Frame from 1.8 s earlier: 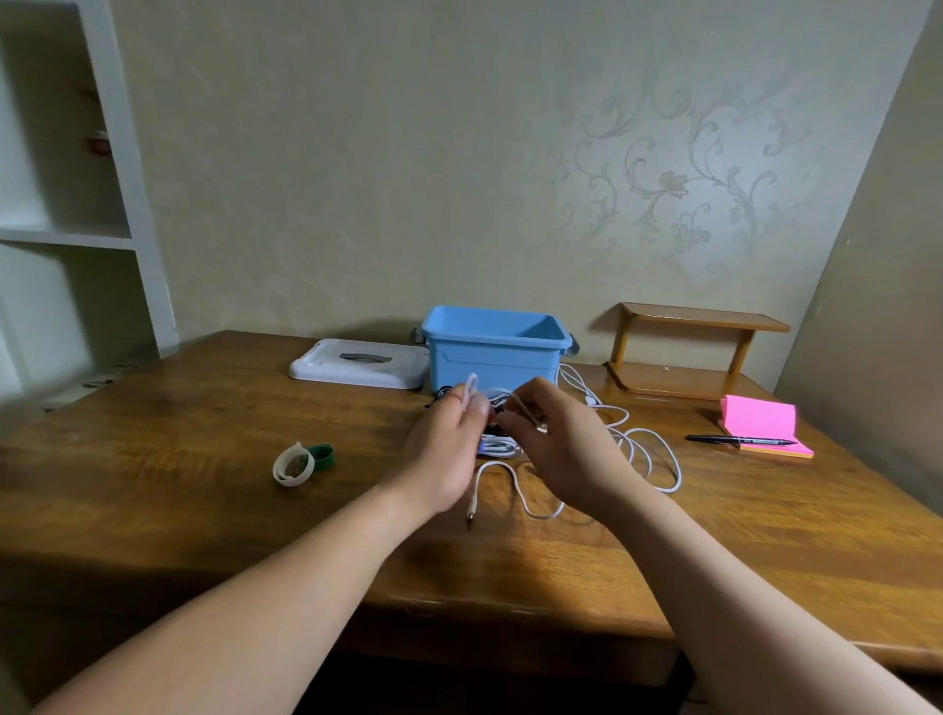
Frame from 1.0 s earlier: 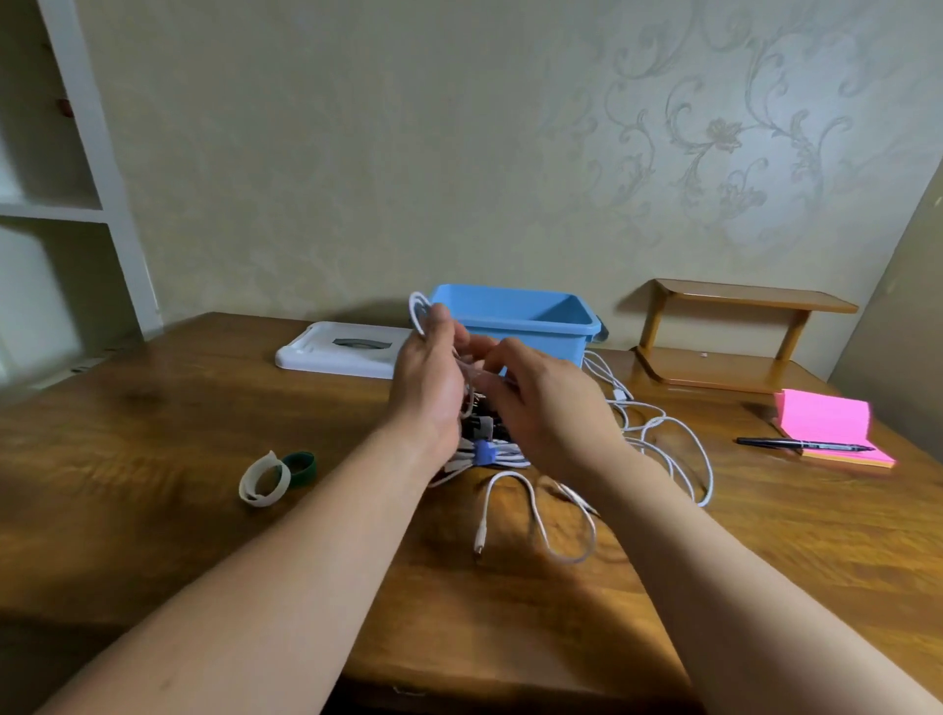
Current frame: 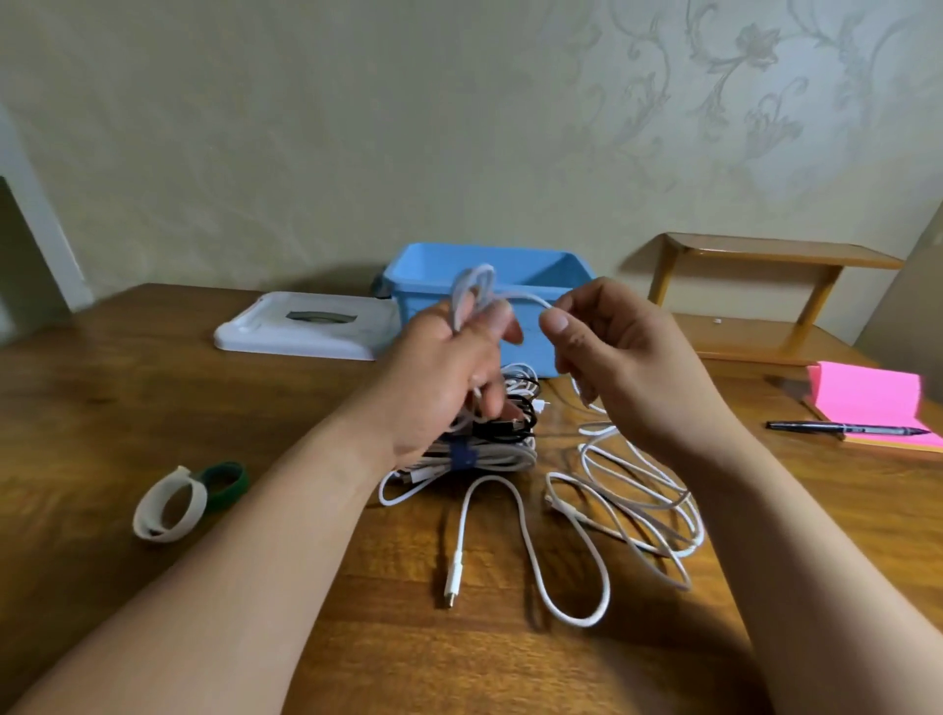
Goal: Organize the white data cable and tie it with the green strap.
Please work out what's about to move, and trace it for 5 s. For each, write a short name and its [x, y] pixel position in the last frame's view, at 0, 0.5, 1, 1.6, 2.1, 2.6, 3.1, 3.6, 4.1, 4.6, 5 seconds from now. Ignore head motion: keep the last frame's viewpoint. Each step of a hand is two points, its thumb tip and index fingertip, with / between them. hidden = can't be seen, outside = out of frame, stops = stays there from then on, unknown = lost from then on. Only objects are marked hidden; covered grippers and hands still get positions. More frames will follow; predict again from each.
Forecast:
white data cable: [479, 317] [459, 296] [447, 320] [424, 318] [483, 321] [480, 321] [386, 329] [523, 351] [400, 322] [494, 331] [433, 330]
left hand: [497, 308]/[510, 347] [520, 287]/[502, 336] [459, 288]/[485, 321] [484, 294]/[459, 326] [506, 312]/[506, 357] [546, 309]/[547, 347] [366, 257]/[400, 285] [575, 358]/[563, 368] [446, 274]/[418, 322] [576, 342]/[520, 364] [426, 261]/[450, 295]
right hand: [549, 319]/[558, 336] [485, 367]/[470, 344] [488, 370]/[506, 372] [546, 352]/[574, 378] [546, 336]/[539, 353] [514, 350]/[497, 347] [523, 407]/[536, 423] [552, 371]/[551, 374] [574, 371]/[599, 399] [506, 381]/[522, 425] [512, 381]/[551, 409]

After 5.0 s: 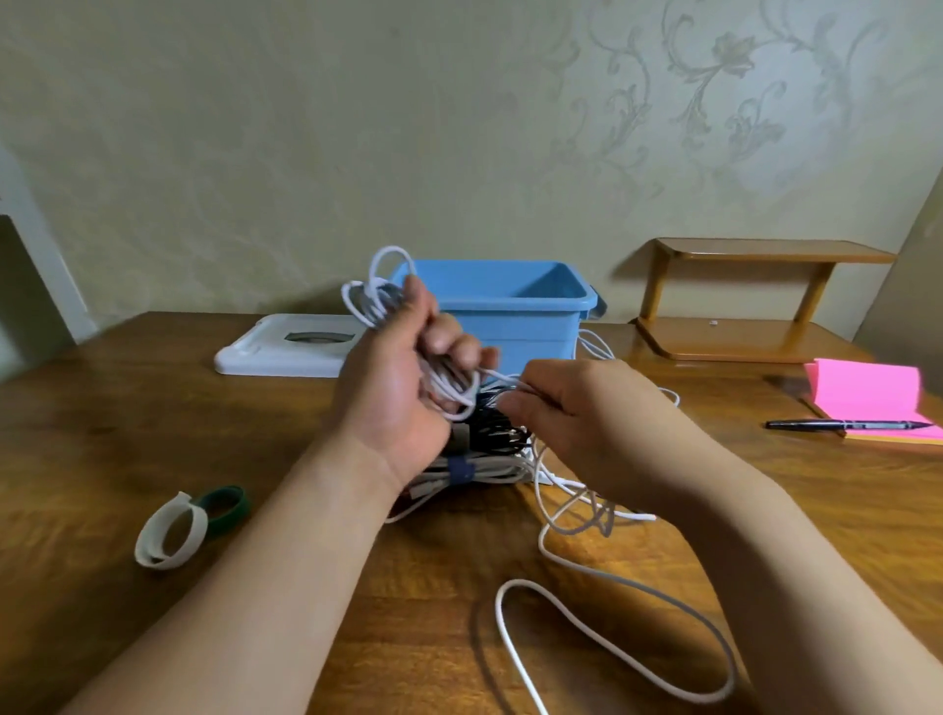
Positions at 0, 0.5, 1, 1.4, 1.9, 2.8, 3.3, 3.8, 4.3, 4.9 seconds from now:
white data cable: [424, 346] [491, 360] [446, 344] [499, 355] [479, 356] [520, 388] [417, 341] [508, 387] [446, 371] [421, 365]
left hand: [415, 280]/[439, 312] [544, 367]/[549, 378] [500, 330]/[483, 361] [553, 344]/[571, 355] [510, 322]/[524, 361] [584, 410]/[577, 368] [430, 281]/[436, 342] [560, 359]/[570, 396] [497, 321]/[461, 344] [407, 273]/[428, 345]
right hand: [505, 393]/[545, 420] [559, 338]/[558, 356] [556, 336]/[541, 356] [550, 322]/[548, 341] [550, 320]/[543, 338] [554, 327]/[543, 349] [516, 354]/[527, 450] [565, 314]/[550, 322] [541, 333]/[520, 351] [501, 373]/[504, 454]

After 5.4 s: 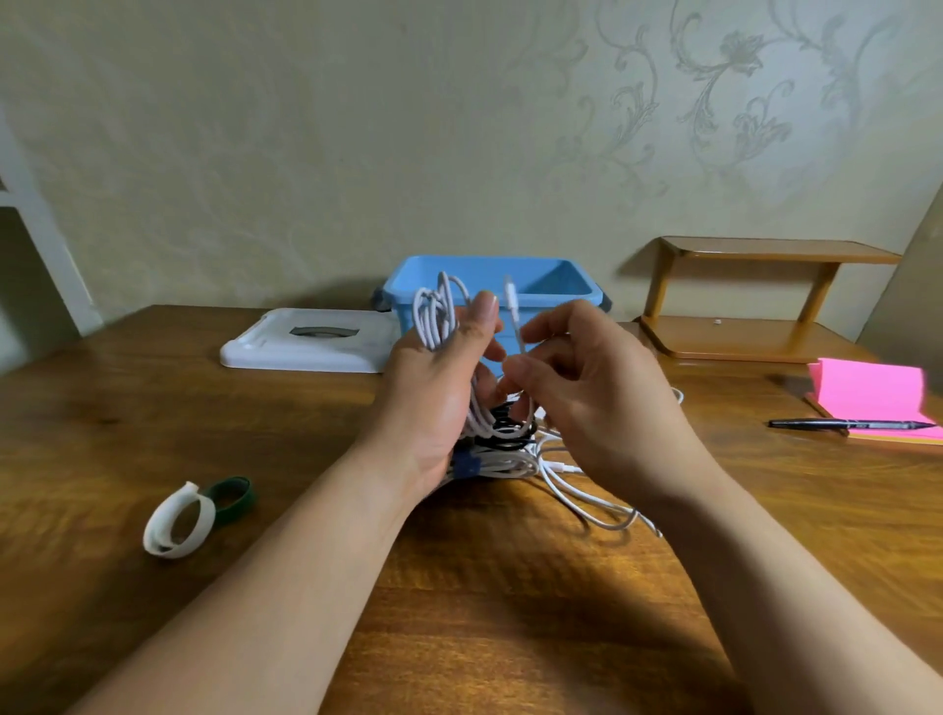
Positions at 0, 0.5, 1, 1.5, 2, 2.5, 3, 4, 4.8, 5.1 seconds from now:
white data cable: [464, 354] [508, 367] [553, 396] [400, 399] [175, 463] [262, 405] [412, 435] [499, 456] [519, 417] [554, 427]
green strap: [228, 500] [228, 500] [228, 500] [228, 500] [222, 497] [362, 450] [507, 430] [485, 456] [504, 445] [528, 452]
left hand: [493, 294]/[504, 337] [537, 384]/[533, 415] [563, 407]/[570, 434] [422, 398]/[434, 401] [177, 491]/[162, 510] [286, 419]/[288, 440] [437, 458]/[437, 474] [503, 485]/[534, 500] [471, 407]/[495, 406] [502, 395]/[552, 431]
right hand: [514, 360]/[528, 344] [490, 366]/[516, 295] [552, 312]/[544, 349] [362, 301]/[360, 348] [240, 510]/[232, 503] [378, 466]/[376, 471] [542, 425]/[528, 432] [497, 468]/[517, 505] [541, 473]/[532, 488] [556, 475]/[529, 445]

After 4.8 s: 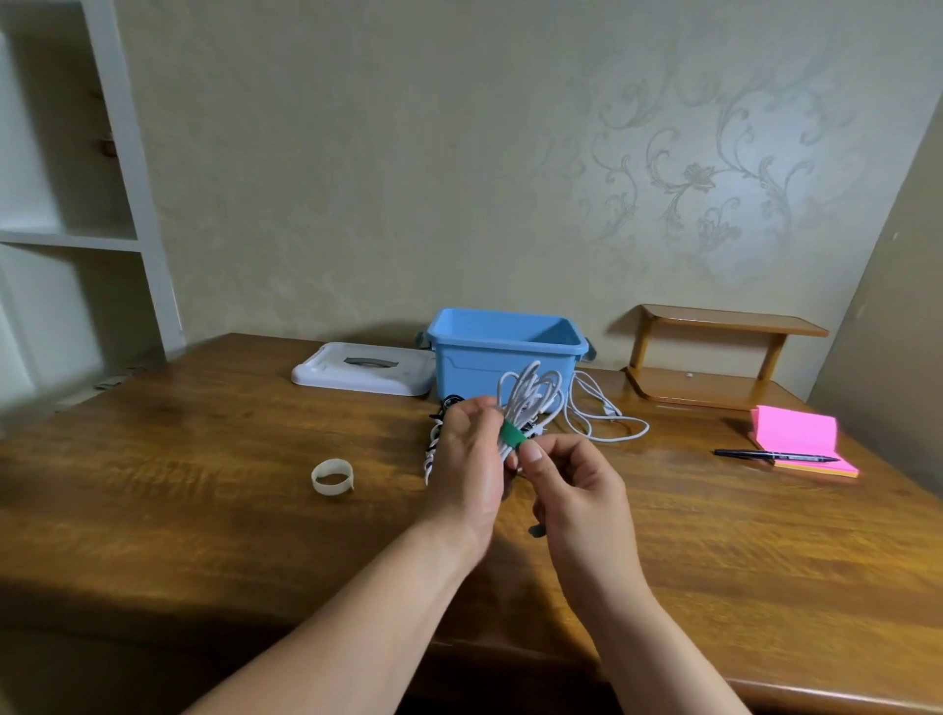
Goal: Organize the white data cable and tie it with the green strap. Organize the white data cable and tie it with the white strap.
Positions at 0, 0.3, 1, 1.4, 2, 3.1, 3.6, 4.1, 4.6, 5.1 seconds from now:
white data cable: [522, 417] [543, 422] [544, 424] [540, 434] [546, 432] [553, 445] [548, 358] [471, 406] [489, 407] [489, 407]
green strap: [511, 435] [526, 437] [529, 442] [528, 443] [541, 441] [547, 449] [551, 361] [519, 386] [491, 408] [491, 408]
white data cable: [597, 417] [597, 417] [597, 417] [597, 417] [597, 417] [597, 417] [597, 417] [597, 417] [582, 445] [598, 440]
left hand: [491, 410]/[507, 412] [512, 401]/[542, 427] [525, 389]/[519, 423] [527, 451]/[531, 434] [530, 425]/[553, 435] [530, 434]/[543, 484] [414, 402]/[433, 415] [378, 397]/[397, 407] [489, 447]/[500, 468] [564, 466]/[561, 458]
right hand: [533, 450]/[527, 460] [542, 447]/[527, 431] [543, 445]/[531, 458] [549, 454]/[536, 463] [557, 454]/[546, 461] [557, 461]/[536, 466] [544, 370]/[552, 373] [492, 404]/[488, 398] [589, 463]/[588, 465] [662, 435]/[662, 426]

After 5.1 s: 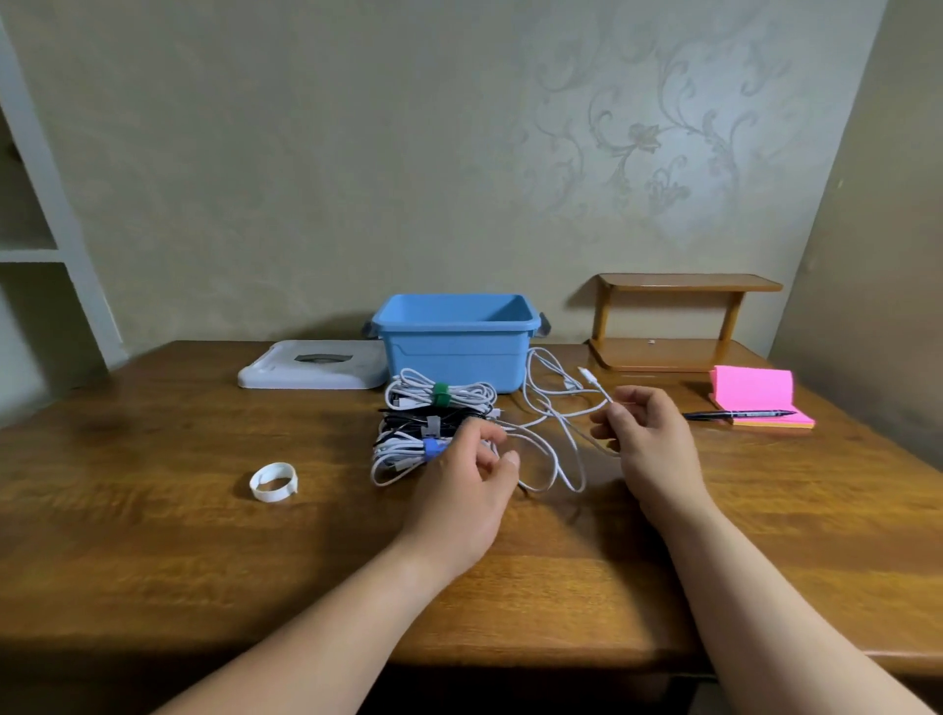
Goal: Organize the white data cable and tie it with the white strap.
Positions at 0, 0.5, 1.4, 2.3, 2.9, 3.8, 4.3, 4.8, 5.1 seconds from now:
white data cable: [557, 416] [573, 415] [510, 402] [460, 398] [473, 414] [472, 410] [526, 426] [418, 500] [425, 513]
left hand: [513, 447]/[509, 439] [544, 458]/[544, 447] [420, 323]/[422, 352] [369, 359]/[382, 400] [357, 358]/[372, 388] [384, 395]/[395, 419] [450, 400]/[455, 442] [377, 391]/[385, 426] [446, 428]/[442, 455]
right hand: [616, 404]/[615, 396] [622, 402]/[620, 385] [455, 438]/[426, 405] [421, 420]/[422, 420] [422, 463]/[435, 461] [488, 423]/[472, 463] [413, 492]/[433, 494] [452, 497]/[483, 511] [470, 495]/[503, 507]

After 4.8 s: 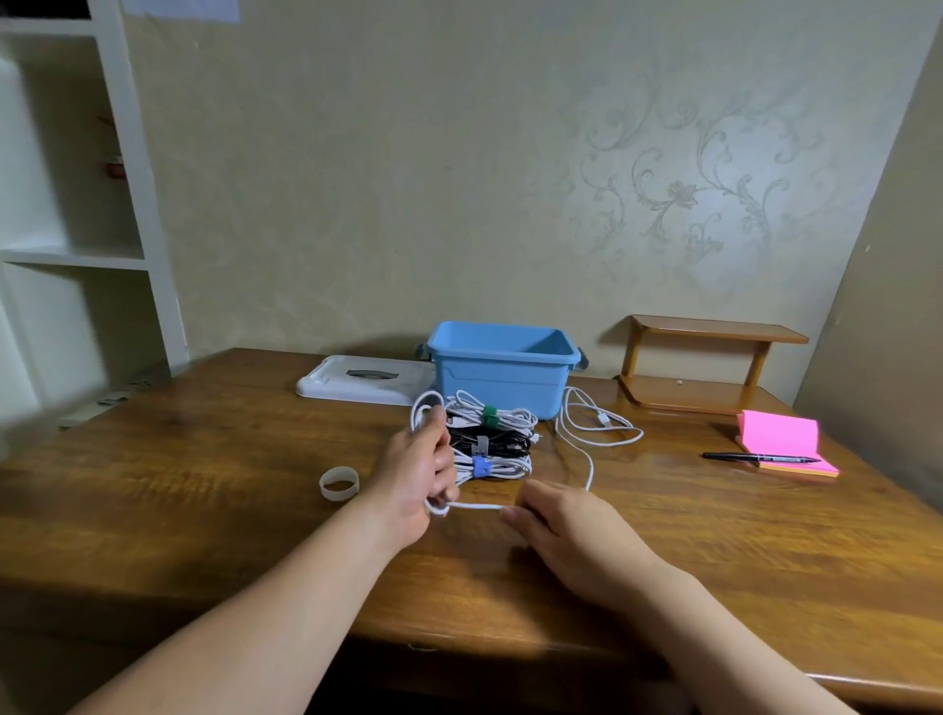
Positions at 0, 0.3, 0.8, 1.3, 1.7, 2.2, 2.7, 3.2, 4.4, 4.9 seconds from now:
white data cable: [494, 506] [496, 519] [524, 485] [525, 486] [472, 482] [492, 484] [474, 509] [511, 473] [549, 449] [486, 475]
left hand: [442, 410]/[447, 441] [503, 448]/[495, 472] [563, 494]/[535, 499] [518, 492]/[497, 494] [492, 459]/[504, 487] [487, 431]/[504, 470] [476, 437]/[471, 470] [540, 483]/[515, 472] [572, 427]/[574, 447] [510, 417]/[499, 429]
right hand: [506, 510]/[531, 525] [521, 510]/[548, 524] [536, 497]/[539, 513] [572, 500]/[583, 507] [569, 492]/[573, 501] [494, 501]/[495, 490] [560, 483]/[584, 487] [577, 456]/[592, 485] [552, 476]/[548, 460] [556, 466]/[585, 488]

